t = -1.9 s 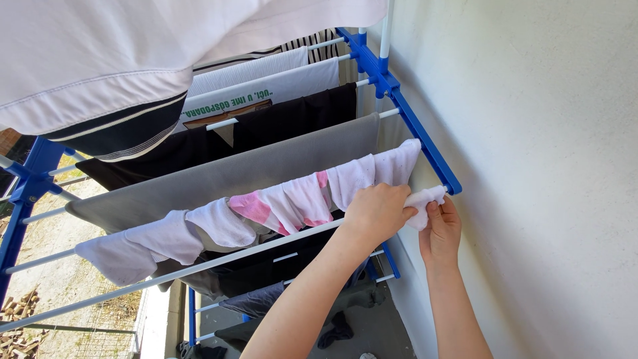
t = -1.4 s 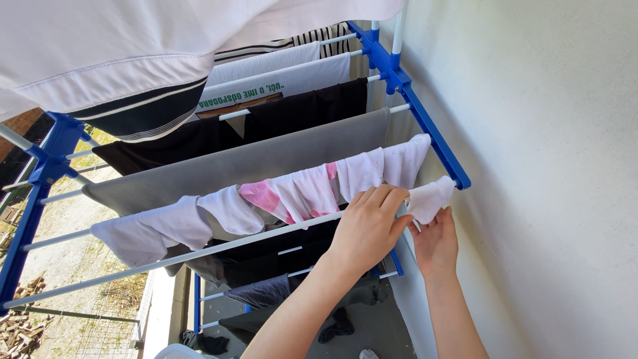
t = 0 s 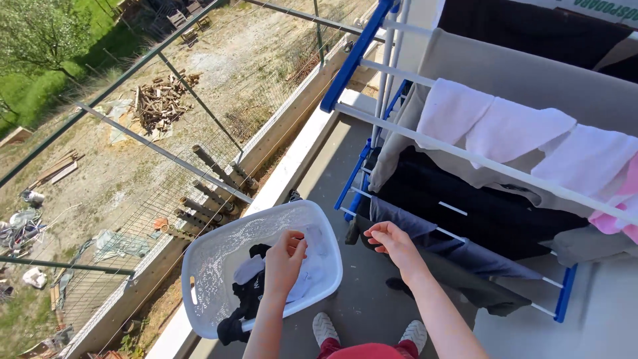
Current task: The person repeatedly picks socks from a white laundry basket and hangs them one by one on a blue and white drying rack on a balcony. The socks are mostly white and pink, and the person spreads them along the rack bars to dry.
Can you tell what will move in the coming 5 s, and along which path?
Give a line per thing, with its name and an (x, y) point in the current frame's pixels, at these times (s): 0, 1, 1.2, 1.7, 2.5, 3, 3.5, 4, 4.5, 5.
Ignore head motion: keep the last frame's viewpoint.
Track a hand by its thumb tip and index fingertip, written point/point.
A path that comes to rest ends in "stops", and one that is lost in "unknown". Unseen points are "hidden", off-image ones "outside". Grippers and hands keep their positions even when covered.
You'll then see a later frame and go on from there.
white ankle sock: (317, 240) (317, 240) (317, 240) (318, 240) (300, 233) (337, 245) (394, 256) (462, 281) (516, 291) (560, 294)
left hand: (304, 241)/(305, 240) (306, 280)/(313, 278) (322, 270)/(323, 266) (325, 261)/(326, 263) (306, 240)/(307, 235) (337, 243)/(341, 243) (396, 253)/(397, 256) (449, 262)/(448, 268) (505, 283)/(494, 279) (525, 287)/(529, 280)
right hand: (374, 232)/(369, 233) (318, 265)/(316, 262) (319, 259)/(323, 253) (316, 248)/(326, 250) (312, 234)/(312, 238) (345, 247)/(342, 245) (399, 253)/(396, 250) (464, 278)/(463, 272) (530, 293)/(526, 284) (545, 313)/(554, 305)

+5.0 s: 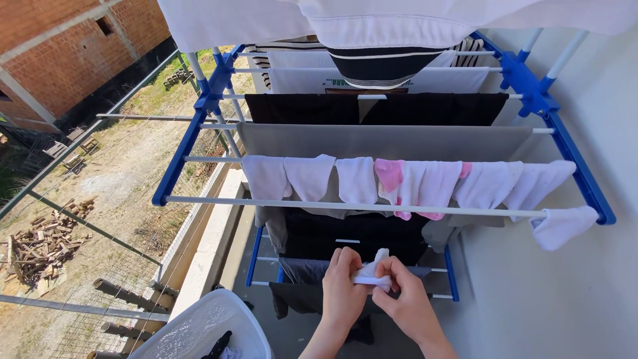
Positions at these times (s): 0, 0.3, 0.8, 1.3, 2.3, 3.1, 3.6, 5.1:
white ankle sock: (373, 272) (381, 263) (384, 275) (387, 278) (382, 282) (392, 293) (393, 287) (401, 264)
left hand: (361, 278)/(358, 271) (391, 278)/(366, 275) (369, 276)/(364, 283) (394, 280)/(368, 296) (390, 277)/(372, 278) (384, 292)/(376, 307) (377, 293)/(379, 267) (386, 272)/(387, 258)
right hand: (377, 292)/(379, 283) (399, 275)/(400, 270) (408, 275)/(403, 292) (413, 270)/(405, 272) (401, 280)/(404, 308) (423, 283)/(412, 287) (415, 290)/(414, 292) (440, 253)/(428, 252)

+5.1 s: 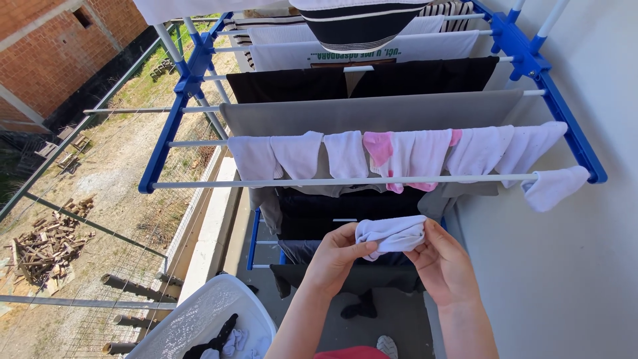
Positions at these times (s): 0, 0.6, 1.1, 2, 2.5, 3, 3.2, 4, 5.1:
white ankle sock: (391, 235) (375, 230) (380, 239) (397, 240) (397, 243) (395, 243) (401, 247) (406, 239) (460, 227)
left hand: (376, 244)/(377, 230) (347, 220)/(357, 211) (359, 230)/(367, 218) (347, 225)/(356, 224) (346, 218)/(358, 219) (334, 207)/(343, 213) (359, 228)/(368, 223) (346, 212)/(356, 209) (448, 198)/(454, 197)
right hand: (429, 222)/(417, 222) (400, 238)/(405, 230) (408, 233)/(400, 233) (458, 219)/(447, 221) (463, 218)/(451, 225) (469, 216)/(456, 226) (442, 226)/(439, 230) (458, 223)/(451, 227) (485, 287)/(499, 229)

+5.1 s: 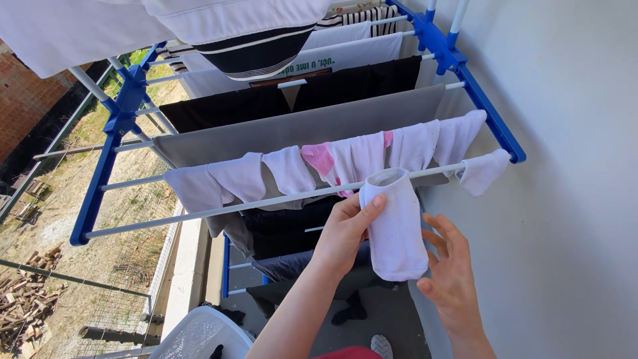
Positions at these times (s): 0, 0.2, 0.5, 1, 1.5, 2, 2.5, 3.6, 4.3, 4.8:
white ankle sock: (395, 225) (418, 200) (430, 173) (434, 181) (434, 183) (433, 190) (432, 188) (452, 179) stops
left hand: (382, 199)/(391, 195) (416, 173)/(422, 183) (434, 139)/(415, 145) (447, 183)/(440, 162) (438, 183)/(420, 175) (431, 180)/(416, 178) (421, 184)/(411, 175) (275, 266)/(269, 252) outside outside
right hand: (425, 279)/(437, 219) (437, 236)/(429, 222) (450, 197)/(447, 190) (451, 193)/(449, 184) (445, 185)/(438, 178) (439, 192)/(441, 177) (435, 191)/(447, 176) (347, 237)/(343, 237) (231, 313)/(228, 316) outside

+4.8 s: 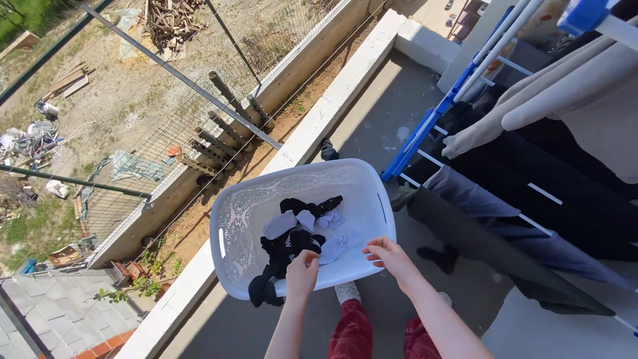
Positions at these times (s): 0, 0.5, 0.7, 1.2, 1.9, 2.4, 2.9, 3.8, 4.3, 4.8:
white ankle sock: (338, 246) (338, 246) (338, 246) (331, 251) (352, 234) (444, 235) (586, 280) outside outside outside
left hand: (313, 260)/(319, 258) (320, 270)/(325, 265) (323, 269)/(325, 263) (329, 266)/(326, 268) (334, 240)/(334, 234) (408, 241)/(409, 241) (563, 269)/(540, 237) outside outside outside
right hand: (371, 245)/(368, 248) (349, 256)/(345, 255) (345, 260)/(340, 251) (340, 256)/(340, 250) (375, 232)/(378, 226) (473, 232)/(479, 239) outside outside outside outside

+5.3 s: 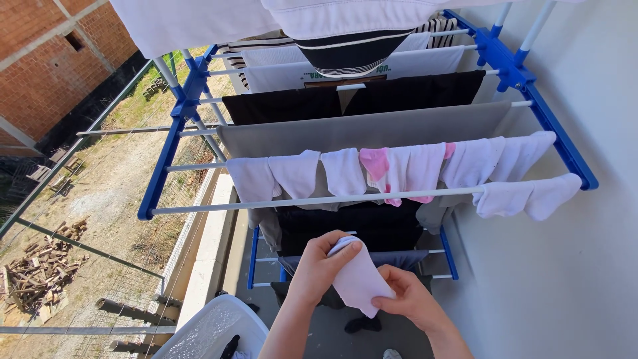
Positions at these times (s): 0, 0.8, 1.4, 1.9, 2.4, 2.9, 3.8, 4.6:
white ankle sock: (360, 278) (405, 244) (452, 195) (451, 189) (454, 197) (450, 204) (445, 204) (450, 202)
left hand: (360, 242)/(360, 249) (420, 205)/(419, 197) (456, 157)/(446, 124) (441, 207)/(439, 187) (432, 200)/(433, 185) (428, 208)/(419, 176) (445, 207)/(434, 209) (387, 247)/(386, 239)
right hand: (370, 299)/(377, 291) (416, 274)/(408, 266) (456, 217)/(453, 209) (465, 216)/(473, 204) (470, 203)/(472, 185) (470, 215)/(456, 209) (449, 209)/(461, 204) (406, 240)/(414, 240)

